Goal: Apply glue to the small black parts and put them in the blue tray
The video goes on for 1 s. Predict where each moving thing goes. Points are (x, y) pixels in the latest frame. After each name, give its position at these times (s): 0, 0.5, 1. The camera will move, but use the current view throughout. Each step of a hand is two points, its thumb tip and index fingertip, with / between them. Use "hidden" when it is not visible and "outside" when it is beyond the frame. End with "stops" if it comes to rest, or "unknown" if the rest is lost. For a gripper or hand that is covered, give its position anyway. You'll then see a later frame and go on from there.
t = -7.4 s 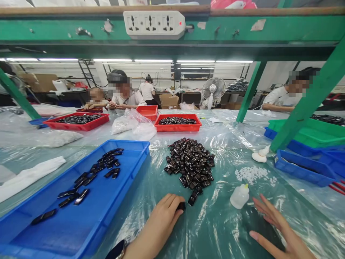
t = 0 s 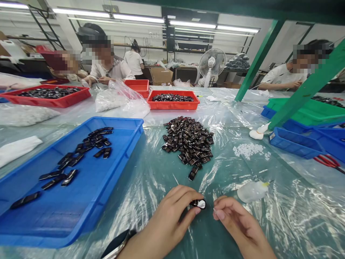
small black plastic part: (198, 204) (205, 213) (103, 151)
left hand: (199, 207)/(207, 200) (203, 217)/(215, 209) (142, 162)/(147, 137)
right hand: (217, 206)/(213, 213) (213, 206)/(202, 192) (267, 203)/(292, 183)

